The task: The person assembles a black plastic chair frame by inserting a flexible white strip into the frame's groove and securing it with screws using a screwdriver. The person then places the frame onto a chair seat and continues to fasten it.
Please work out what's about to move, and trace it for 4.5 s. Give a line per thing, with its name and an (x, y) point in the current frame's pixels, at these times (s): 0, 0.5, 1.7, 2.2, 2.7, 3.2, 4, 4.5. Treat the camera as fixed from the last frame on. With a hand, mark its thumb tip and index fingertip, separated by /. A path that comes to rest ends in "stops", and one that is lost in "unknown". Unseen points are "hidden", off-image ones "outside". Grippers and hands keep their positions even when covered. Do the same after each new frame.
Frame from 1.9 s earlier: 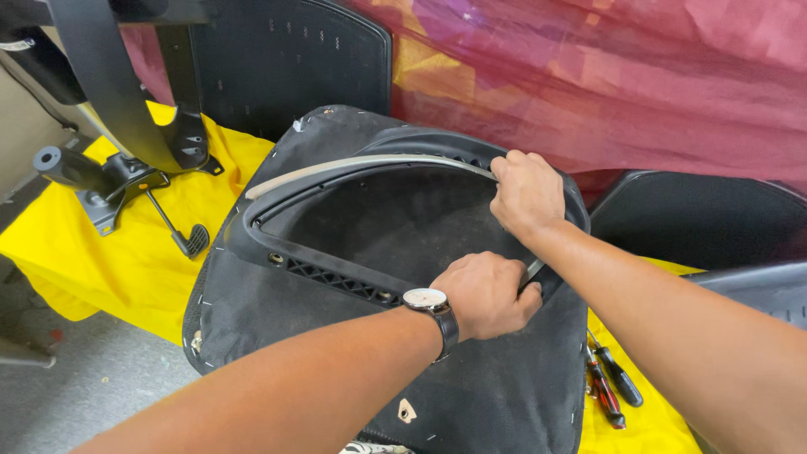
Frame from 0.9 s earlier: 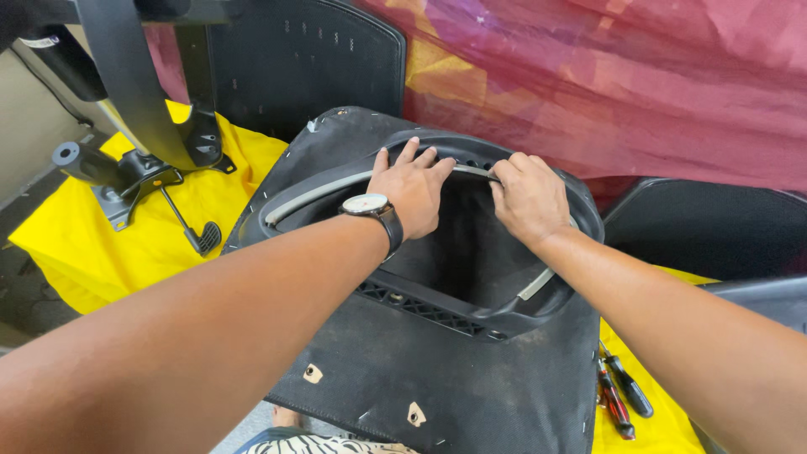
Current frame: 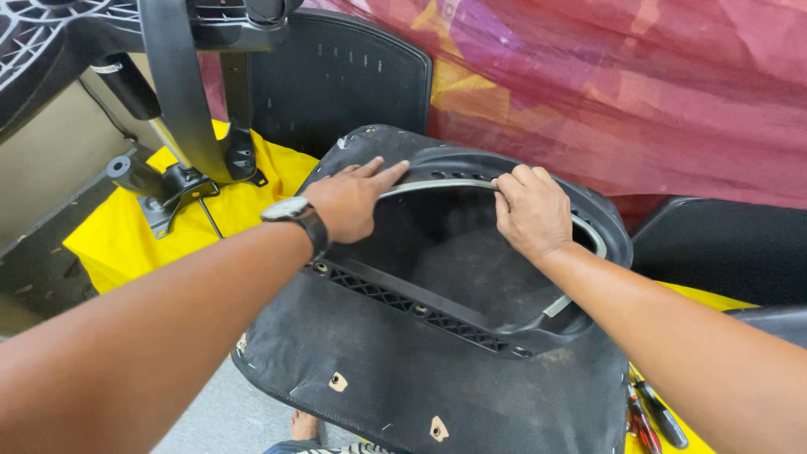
black plastic armrest frame: (448, 250) (450, 251) (457, 244) (450, 244) (452, 244) stops
flexible white strip: (454, 183) (457, 183) (485, 176) (473, 181) (467, 179) (477, 179) (489, 177) (499, 185)
left hand: (363, 216)/(400, 162) (368, 212)/(349, 190) (360, 197)/(357, 158) (360, 191)/(365, 162) (373, 193)/(369, 180) (387, 182)/(397, 162) (384, 177)/(403, 148) (398, 203)/(381, 178)
right hand: (498, 195)/(499, 189) (493, 196)/(499, 192) (408, 196)/(410, 186) (426, 191)/(430, 180) (502, 194)/(507, 184) (500, 244)/(506, 175) (523, 276)/(548, 238) (545, 270)/(580, 224)

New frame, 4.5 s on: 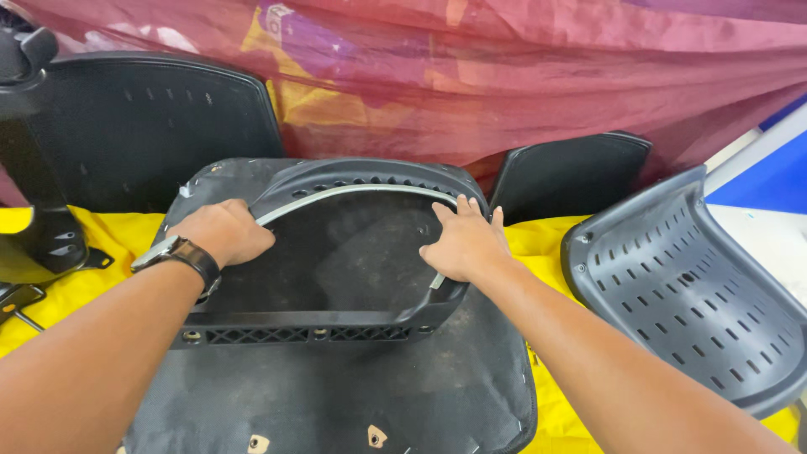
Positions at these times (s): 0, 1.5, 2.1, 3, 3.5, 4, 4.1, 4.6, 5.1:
flexible white strip: (359, 187) (353, 190) (348, 189) (339, 195) (338, 191) (345, 192) (344, 190) (336, 191) (330, 194)
left hand: (266, 234)/(241, 214) (254, 232)/(234, 222) (253, 229)/(235, 224) (252, 231)/(235, 227) (247, 229)/(231, 226) (250, 223)/(245, 218) (253, 218)/(248, 209) (268, 204)/(255, 193) (297, 223)/(324, 176)
right hand: (423, 250)/(439, 200) (447, 234)/(433, 189) (420, 227)/(430, 190) (430, 209)/(444, 202) (417, 240)/(433, 222) (454, 219)/(454, 209) (445, 221)/(447, 204) (395, 241)/(389, 186) (378, 256)/(345, 188)

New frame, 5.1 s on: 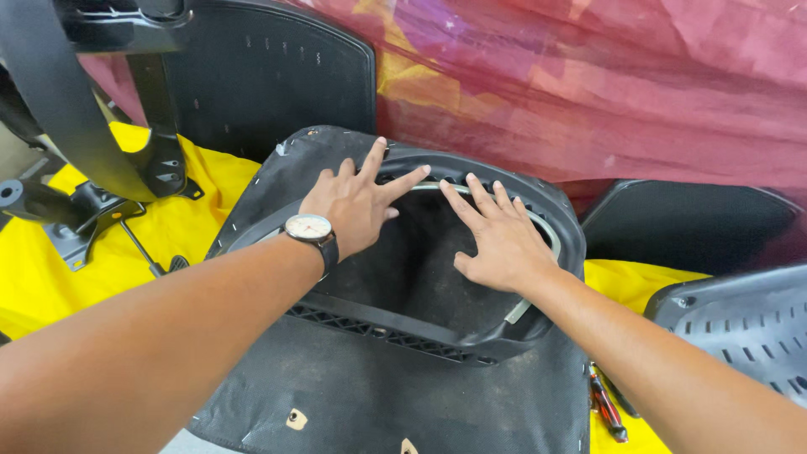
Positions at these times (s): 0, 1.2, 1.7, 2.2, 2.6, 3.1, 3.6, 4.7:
black plastic armrest frame: (411, 255) (416, 253) (418, 251) (405, 246) (413, 229) (422, 222) (416, 212) (414, 211)
flexible white strip: (429, 185) (447, 187) (460, 190) (439, 181) (441, 164) (441, 158) (438, 149) (434, 149)
left hand: (389, 209)/(428, 166) (370, 208)/(433, 179) (394, 210)/(440, 157) (314, 224)/(292, 204) (329, 210)/(299, 184) (312, 213)/(273, 198) (303, 202)/(268, 191) (298, 204)/(268, 196)
right hand: (460, 261)/(444, 182) (461, 251)/(453, 183) (518, 259)/(524, 235) (539, 248)/(590, 216) (559, 223)/(557, 222) (546, 222)/(540, 223) (506, 247)/(503, 248) (511, 247)/(504, 249)

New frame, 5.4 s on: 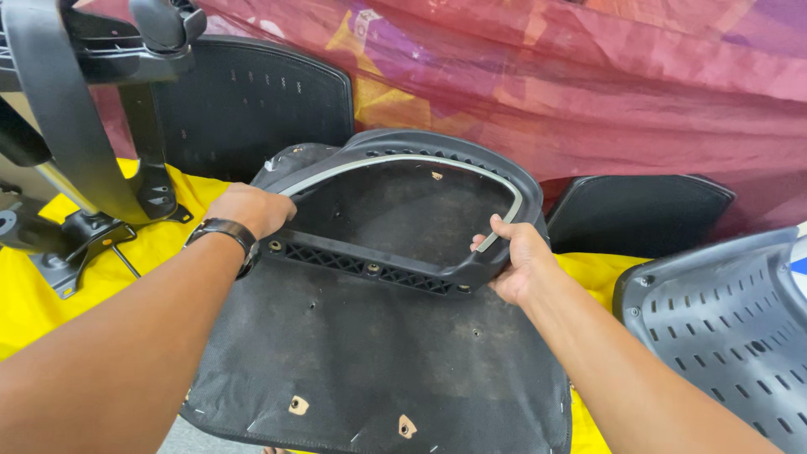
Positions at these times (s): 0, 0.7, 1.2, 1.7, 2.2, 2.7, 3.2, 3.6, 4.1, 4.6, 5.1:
black plastic armrest frame: (393, 212) (394, 210) (394, 211) (397, 215) (428, 157) (425, 193) (398, 238) (388, 239) (378, 235) (391, 234) (397, 240)
flexible white strip: (407, 156) (410, 155) (407, 154) (409, 158) (437, 94) hidden hidden hidden hidden hidden hidden
red and black screwdriver: (588, 382) (588, 382) (588, 382) (588, 382) (588, 382) (588, 382) (588, 382) (588, 382) (588, 382) (588, 382) (579, 351)
black-handled screwdriver: hidden (595, 362) (595, 362) (595, 362) (595, 362) (595, 362) (595, 362) (595, 362) (595, 362) (595, 362) (584, 341)
left hand: (288, 211)/(261, 207) (294, 214)/(268, 209) (291, 215)/(266, 207) (286, 216)/(264, 208) (302, 180)/(268, 164) (269, 196)/(257, 157) (259, 243)/(247, 203) (239, 256)/(244, 212) (205, 209)/(221, 192) (259, 218)/(248, 192) (270, 243)/(249, 211)
right hand: (497, 214)/(492, 223) (515, 199)/(509, 211) (521, 191)/(512, 203) (518, 194)/(509, 207) (562, 164)/(554, 162) (548, 185)/(546, 176) (516, 260)/(535, 258) (521, 261)/(532, 245) (540, 267)/(539, 241) (619, 315)/(621, 314) (571, 376)/(582, 371)

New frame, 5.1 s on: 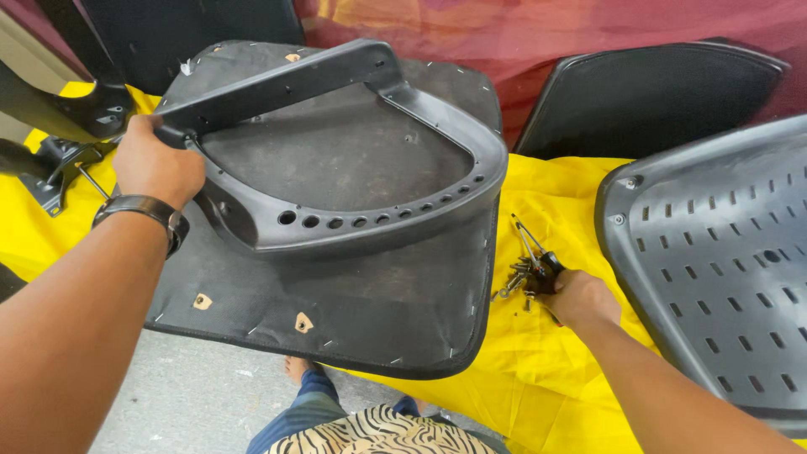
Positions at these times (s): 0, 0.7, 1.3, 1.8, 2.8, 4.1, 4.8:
black plastic armrest frame: (338, 151) (345, 158) (344, 166) (335, 173) (332, 176) stops
red and black screwdriver: (540, 271) (556, 262) (457, 71) (125, 39) (20, 27) (2, 39) outside
black-handled screwdriver: (550, 261) (560, 257) (520, 276) hidden hidden hidden hidden
left hand: (181, 155)/(156, 121) (193, 148)/(180, 147) (188, 130)/(193, 130) (198, 145)/(194, 128) (194, 143)/(182, 123) (194, 143)/(191, 127) (191, 144)/(187, 128)
right hand: (539, 297)/(555, 293) (584, 260)/(581, 265) (584, 82)/(558, 88) (259, 40)/(282, 14) (106, 41)/(102, 5) (49, 25)/outside (45, 30)/outside

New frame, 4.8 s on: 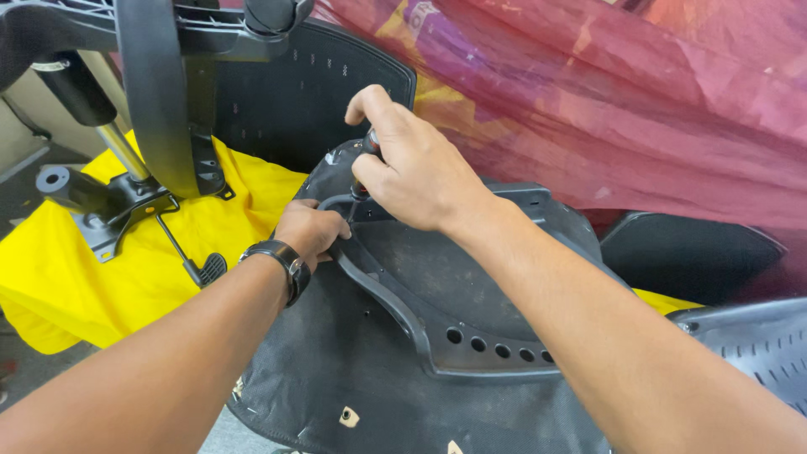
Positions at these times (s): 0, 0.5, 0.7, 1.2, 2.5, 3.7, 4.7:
red and black screwdriver: (363, 174) (368, 170) (369, 176) (383, 172) (374, 172) (383, 176) (376, 176)
left hand: (345, 230)/(328, 209) (344, 231)/(324, 207) (344, 230)/(324, 206) (351, 228)/(350, 218) (351, 228)/(351, 225) stops
right hand: (358, 154)/(361, 124) (370, 165)/(369, 130) (353, 148)/(396, 142) (383, 159)/(388, 127) (370, 169)/(377, 135) (372, 149)/(411, 141) (363, 155)/(389, 137)

